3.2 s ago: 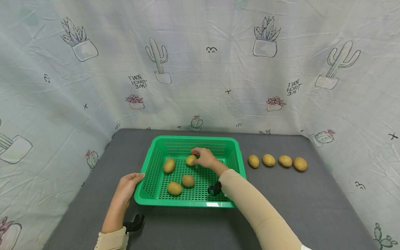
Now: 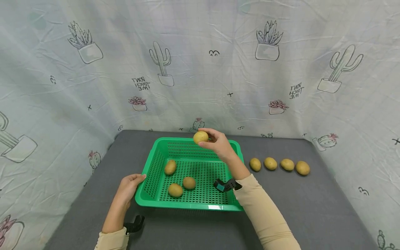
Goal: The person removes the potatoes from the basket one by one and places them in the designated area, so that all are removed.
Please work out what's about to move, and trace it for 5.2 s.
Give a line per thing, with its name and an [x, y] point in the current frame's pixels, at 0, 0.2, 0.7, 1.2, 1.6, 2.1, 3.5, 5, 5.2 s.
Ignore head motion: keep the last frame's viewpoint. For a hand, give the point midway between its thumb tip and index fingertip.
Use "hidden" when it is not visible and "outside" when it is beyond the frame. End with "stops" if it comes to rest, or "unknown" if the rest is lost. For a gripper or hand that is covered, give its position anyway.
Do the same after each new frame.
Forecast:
yellow potato: [201, 138] [207, 137] [233, 135] [256, 151] [261, 167] [260, 178] [260, 182] stops
right hand: [196, 137] [203, 135] [231, 134] [254, 150] [259, 166] [257, 177] [257, 181] [263, 173] [263, 168]

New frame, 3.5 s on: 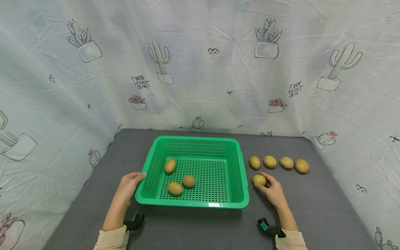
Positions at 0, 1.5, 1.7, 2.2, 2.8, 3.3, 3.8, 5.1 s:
right hand: [257, 179] [263, 171] [263, 166] [249, 159] [219, 153] [201, 148] [188, 144] [183, 166]

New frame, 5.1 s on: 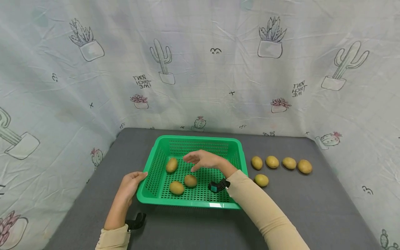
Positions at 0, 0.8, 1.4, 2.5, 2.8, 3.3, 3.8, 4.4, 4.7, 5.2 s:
round brownish potato: [191, 181] [191, 181] [191, 181] [190, 177] [190, 171] [190, 161] [191, 152] [195, 145] [198, 141] [211, 136]
right hand: [184, 166] [184, 176] [185, 181] [185, 178] [185, 173] [185, 163] [185, 154] [189, 145] [193, 142] [206, 135]

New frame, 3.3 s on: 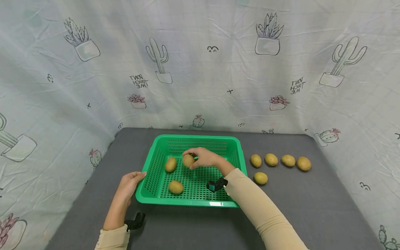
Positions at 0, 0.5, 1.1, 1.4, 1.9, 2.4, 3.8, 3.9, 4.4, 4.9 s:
round brownish potato: [189, 160] [189, 152] [193, 144] [196, 141] [208, 135] [231, 133] [272, 169] [273, 169] [274, 175] [275, 176]
right hand: [184, 162] [184, 154] [188, 144] [191, 141] [204, 134] [228, 131] [270, 166] [271, 168] [272, 172] [273, 174]

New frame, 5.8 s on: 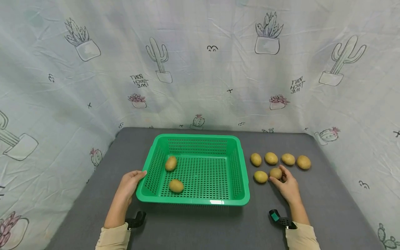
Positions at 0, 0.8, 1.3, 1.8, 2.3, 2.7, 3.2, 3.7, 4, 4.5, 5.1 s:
right hand: [276, 171] [284, 165] [270, 156] [240, 151] [207, 141] [182, 145] [168, 162] [170, 181] [170, 186] stops

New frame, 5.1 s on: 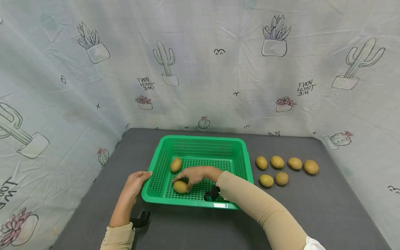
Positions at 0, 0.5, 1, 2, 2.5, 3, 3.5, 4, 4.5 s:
oval golden potato: [181, 187] [181, 184] [183, 173] [193, 146] [207, 137] [234, 137] [271, 152] [288, 165] [296, 177]
right hand: [176, 188] [177, 185] [179, 175] [189, 147] [203, 137] [232, 137] [269, 153] [287, 164] [296, 175]

